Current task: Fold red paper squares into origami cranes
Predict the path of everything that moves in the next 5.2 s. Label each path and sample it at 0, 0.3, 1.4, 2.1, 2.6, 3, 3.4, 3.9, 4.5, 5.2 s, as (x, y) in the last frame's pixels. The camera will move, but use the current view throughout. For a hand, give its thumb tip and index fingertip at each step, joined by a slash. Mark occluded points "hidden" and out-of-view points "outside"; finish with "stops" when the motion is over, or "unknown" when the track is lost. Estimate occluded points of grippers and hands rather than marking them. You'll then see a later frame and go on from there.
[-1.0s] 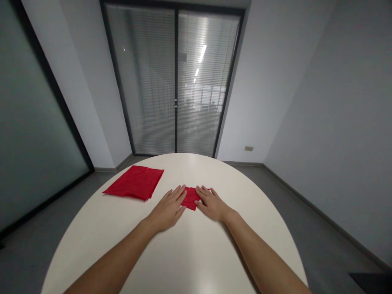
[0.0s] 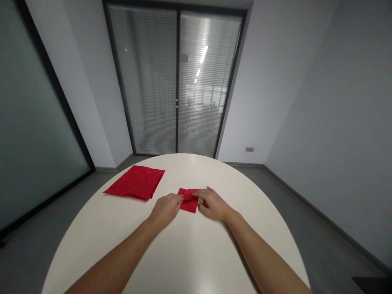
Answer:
partly folded red paper crane: (190, 199) (191, 199) (191, 196) (193, 189) (196, 202) (189, 198) (187, 196) (187, 197) stops
left hand: (180, 201)/(185, 199) (182, 206)/(187, 201) (183, 202)/(186, 199) (183, 190)/(183, 189) (187, 208)/(195, 202) (183, 208)/(190, 200) (185, 208)/(189, 201) (183, 201)/(185, 199) (179, 203)/(187, 204) (186, 210)/(189, 202)
right hand: (200, 205)/(190, 196) (199, 200)/(193, 200) (199, 195)/(195, 194) (200, 182)/(198, 180) (200, 193)/(200, 183) (196, 201)/(190, 198) (194, 206)/(189, 202) (195, 203)/(191, 202) (195, 208)/(187, 207) (199, 209)/(188, 205)

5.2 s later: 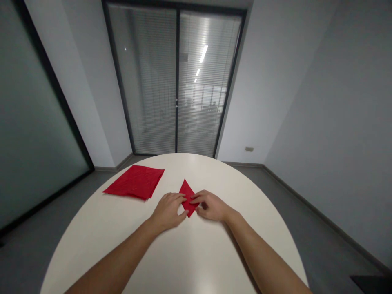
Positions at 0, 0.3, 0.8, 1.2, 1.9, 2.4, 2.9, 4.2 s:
left hand: (186, 210)/(189, 201) (183, 212)/(189, 205) (188, 210)/(189, 210) (187, 210)/(193, 204) (189, 213)/(196, 205) (187, 208)/(193, 205) (187, 214)/(191, 204) (185, 212)/(192, 198)
right hand: (199, 209)/(188, 205) (199, 210)/(190, 204) (194, 205)/(191, 204) (196, 201)/(190, 194) (193, 203)/(187, 196) (190, 213)/(187, 195) (193, 212)/(188, 195) (194, 198)/(191, 194)

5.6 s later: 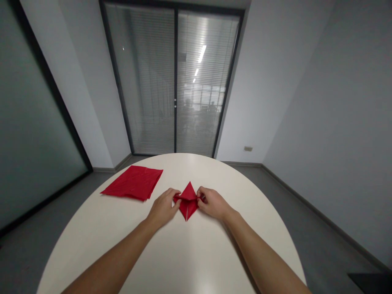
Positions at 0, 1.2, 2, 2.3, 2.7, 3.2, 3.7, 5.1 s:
left hand: (178, 199)/(182, 194) (180, 196)/(183, 195) (182, 202)/(188, 194) (184, 204)/(189, 195) (184, 204)/(190, 196) (186, 206)/(191, 196) (185, 205)/(191, 195) (183, 210)/(192, 195)
right hand: (201, 202)/(198, 200) (195, 193)/(195, 192) (197, 194)/(196, 178) (197, 195)/(195, 185) (200, 192)/(198, 187) (201, 191)/(197, 185) (198, 193)/(197, 182) (208, 204)/(204, 207)

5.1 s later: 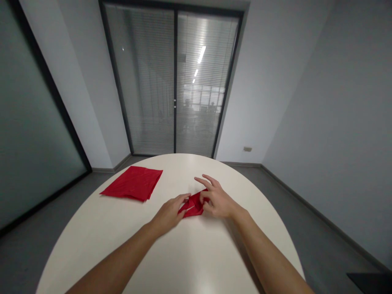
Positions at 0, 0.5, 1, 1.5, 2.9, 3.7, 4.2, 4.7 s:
left hand: (182, 211)/(191, 195) (187, 208)/(192, 203) (188, 212)/(191, 213) (187, 211)/(190, 214) (183, 212)/(192, 201) (184, 213)/(195, 201) (182, 213)/(194, 201) (176, 208)/(190, 205)
right hand: (207, 205)/(203, 208) (210, 202)/(206, 203) (210, 200)/(204, 199) (212, 192)/(207, 191) (204, 186)/(204, 186) (206, 184)/(207, 185) (208, 187)/(206, 186) (210, 192)/(207, 190)

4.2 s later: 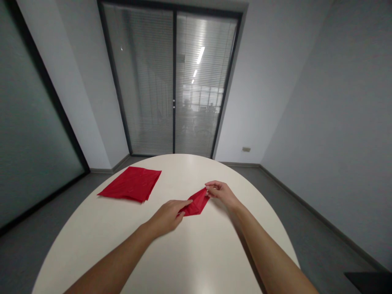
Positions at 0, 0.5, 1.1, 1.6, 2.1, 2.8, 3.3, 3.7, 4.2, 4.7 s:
partly folded red paper crane: (195, 203) (194, 203) (190, 202) (189, 203) (189, 202) (188, 198) (187, 199) (187, 198) stops
left hand: (181, 213)/(193, 201) (175, 209)/(189, 206) (181, 206)/(187, 200) (183, 206)/(185, 202) (183, 207)/(188, 202) (182, 207)/(189, 202) (182, 208)/(187, 204) (179, 204)/(184, 201) (182, 206)/(181, 196) (181, 207)/(183, 196)
right hand: (206, 187)/(205, 186) (208, 192)/(206, 190) (208, 202)/(206, 202) (209, 204)/(205, 202) unknown

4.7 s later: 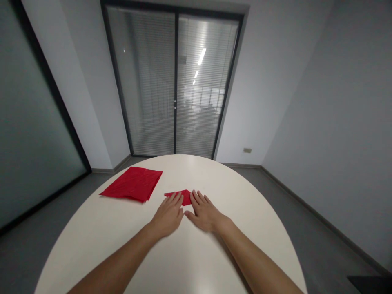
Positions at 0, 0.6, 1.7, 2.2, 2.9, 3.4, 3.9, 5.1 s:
partly folded red paper crane: (186, 198) (184, 198) (188, 201) (185, 199) (185, 203) (185, 203) (187, 204) (192, 203)
left hand: (182, 209)/(184, 197) (178, 206)/(180, 195) (184, 211)/(190, 205) (181, 205)/(185, 204) (179, 201)/(179, 204) (179, 205)/(183, 207) (184, 212)/(188, 204) (184, 209)/(188, 211)
right hand: (184, 211)/(190, 194) (187, 210)/(185, 196) (190, 207)/(187, 195) (191, 206)/(189, 205) (194, 208)/(190, 208) (199, 211)/(189, 211) (199, 212)/(185, 208) (195, 207)/(190, 205)

